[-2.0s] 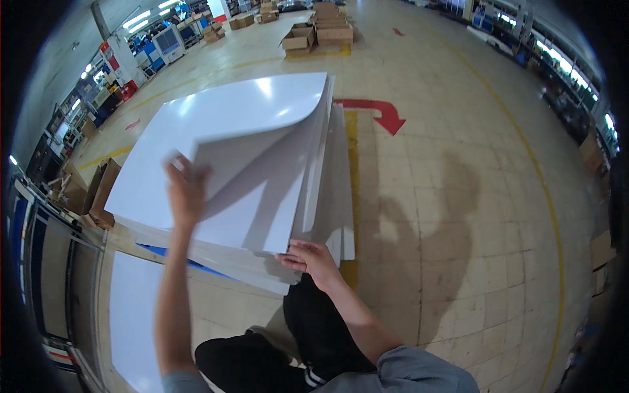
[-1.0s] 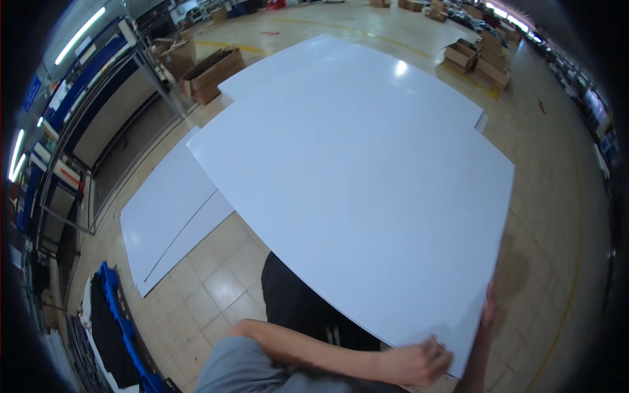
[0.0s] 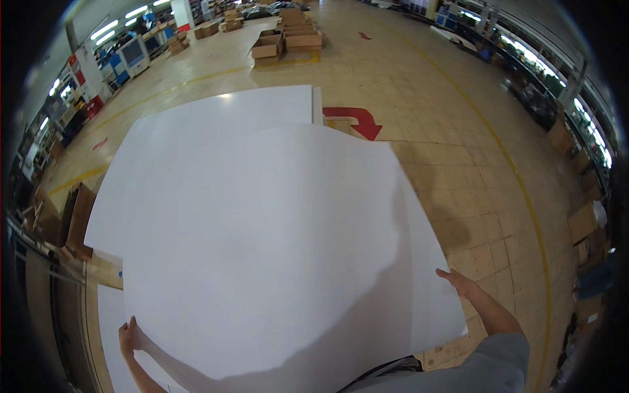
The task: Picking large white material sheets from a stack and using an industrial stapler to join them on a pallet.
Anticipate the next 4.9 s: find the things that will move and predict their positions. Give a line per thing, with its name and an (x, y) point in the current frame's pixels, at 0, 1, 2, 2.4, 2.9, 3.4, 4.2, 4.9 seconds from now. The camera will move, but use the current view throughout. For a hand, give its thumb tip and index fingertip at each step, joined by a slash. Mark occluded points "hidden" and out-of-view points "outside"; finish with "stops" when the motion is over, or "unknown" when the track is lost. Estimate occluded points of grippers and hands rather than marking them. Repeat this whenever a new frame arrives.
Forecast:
large white sheets: (280, 260) (327, 223) (117, 358) outside outside outside outside outside
left hand: (133, 319)/(127, 321) (108, 233)/(98, 243) unknown
right hand: (437, 270)/(433, 274) (441, 159)/(422, 180) (208, 230)/(212, 203) (222, 369)/(221, 365) (233, 369)/(232, 359) (232, 355)/(229, 347) (207, 323)/(215, 314) (266, 311)/(265, 299)

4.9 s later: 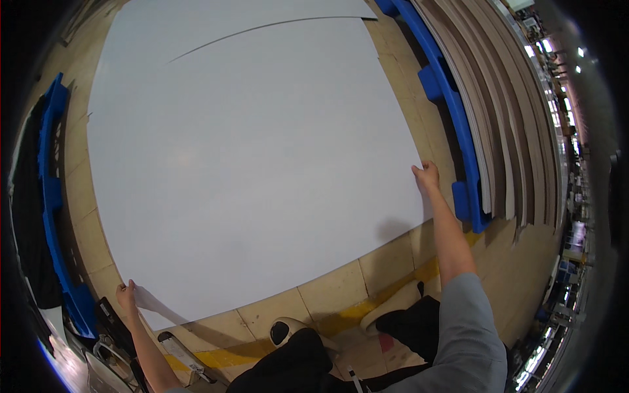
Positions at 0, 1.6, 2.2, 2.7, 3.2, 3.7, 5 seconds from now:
large white sheets: (251, 172) (264, 191) (266, 199) (261, 201) (251, 197) (236, 204) (233, 211)
grey heavy-duty stapler: (189, 362) (189, 362) (189, 362) (189, 362) (189, 362) (196, 379) (192, 383)
left hand: (130, 279)/(128, 287) (129, 294)/(135, 304) (165, 332)/(137, 297) (160, 327)/(140, 308) (153, 342)/(125, 323) (155, 381)/(152, 385) (134, 347)/(122, 352)
right hand: (412, 168)/(422, 164) (429, 170)/(421, 177) (427, 227)/(429, 184) (427, 214)/(431, 196) (431, 218)/(432, 186) (351, 257)/(338, 236) (235, 298)/(234, 297)

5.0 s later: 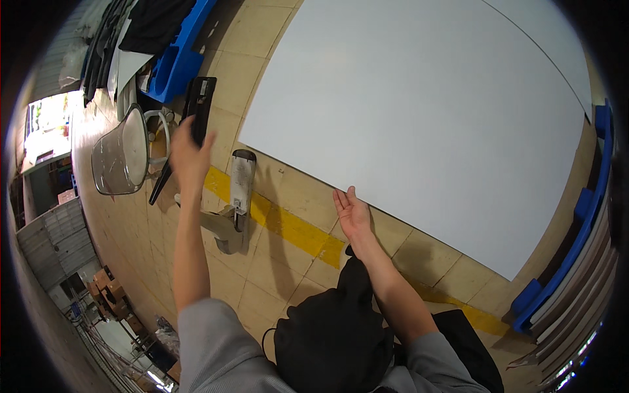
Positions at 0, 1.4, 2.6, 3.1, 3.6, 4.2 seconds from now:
grey heavy-duty stapler: (232, 214) (243, 173) (233, 164) (234, 162) (233, 165) (261, 257)
left hand: (215, 135)/(193, 128) (226, 111)/(222, 121) (209, 103)/(207, 115) (236, 94)/(227, 97) (245, 91)/(233, 99) (170, 222)/(175, 226)
right hand: (355, 186)/(351, 185) (352, 193)/(350, 193) (350, 192)/(347, 194) (361, 224)/(356, 241) (381, 228)/(372, 238) (282, 292)/(272, 250)

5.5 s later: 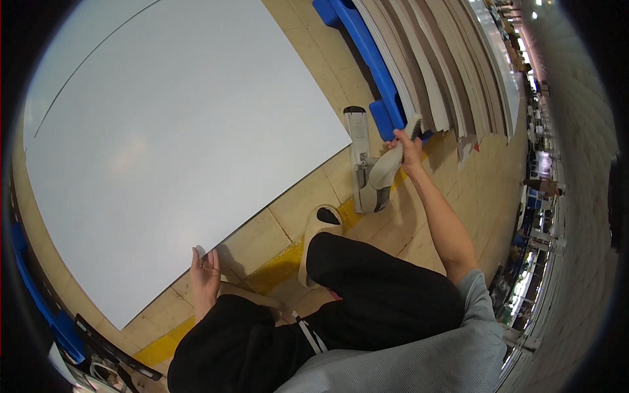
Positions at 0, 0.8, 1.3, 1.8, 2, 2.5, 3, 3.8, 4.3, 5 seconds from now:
large white sheets: (177, 147) (180, 148) (184, 150) (189, 150) (190, 160) (175, 144) (180, 122) (170, 132) (146, 92) (109, 147)
grey heavy-duty stapler: (374, 175) (368, 154) (366, 154) (369, 154) (367, 158) (363, 161) (367, 180) (365, 166) stops
left hand: (194, 250)/(202, 248) (202, 246)/(202, 245) (204, 248)/(204, 247) (203, 255)/(201, 256) (204, 260)/(203, 261) (195, 256)/(199, 253) (160, 252)/(168, 243) (133, 257)/(151, 275) (97, 233)/(107, 243) (106, 239)/(139, 238)
right hand: (394, 134)/(394, 137) (367, 114)/(370, 120) (366, 110)/(368, 116) (359, 112)/(360, 120) (349, 115)/(353, 124) (352, 120)/(356, 125) (361, 202)/(366, 199) (293, 112)/(277, 127) (268, 66)/(253, 85) (303, 51)/(294, 59)

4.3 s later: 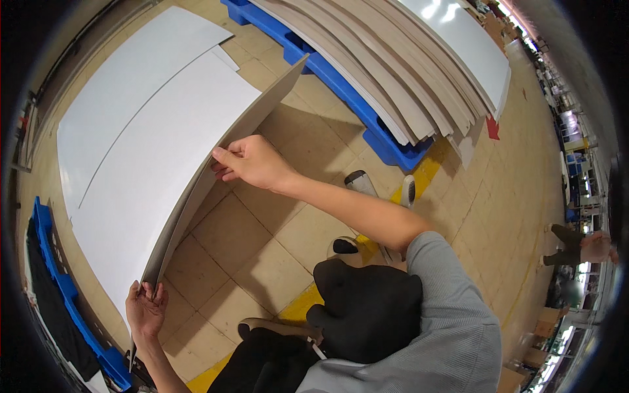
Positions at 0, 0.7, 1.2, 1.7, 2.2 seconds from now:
large white sheets: (157, 177) (135, 229) (169, 211) (152, 209) hidden
left hand: (134, 282)/(141, 288) (139, 284)/(163, 284) (187, 350)/(199, 340) (134, 362)/(139, 359) unknown
right hand: (213, 150)/(214, 164) (250, 120)/(251, 126) (295, 199)/(291, 199) (302, 158)/(294, 168) unknown

